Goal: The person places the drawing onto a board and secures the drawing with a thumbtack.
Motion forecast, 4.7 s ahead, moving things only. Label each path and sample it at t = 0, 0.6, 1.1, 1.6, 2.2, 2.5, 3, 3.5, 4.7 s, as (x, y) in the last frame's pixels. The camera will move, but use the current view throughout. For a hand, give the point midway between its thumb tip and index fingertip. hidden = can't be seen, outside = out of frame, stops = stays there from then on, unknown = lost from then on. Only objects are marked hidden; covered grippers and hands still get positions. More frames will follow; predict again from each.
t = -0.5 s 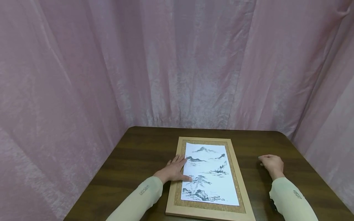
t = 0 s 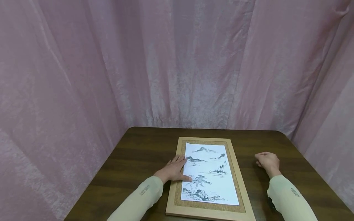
small light green thumbtack: hidden hidden hidden (235, 145) (223, 144) (218, 144) (213, 144) (212, 144) (209, 146)
right hand: (254, 157) (249, 152) (245, 148) (232, 145) (221, 144) (216, 144) (212, 143) (210, 144) (207, 146)

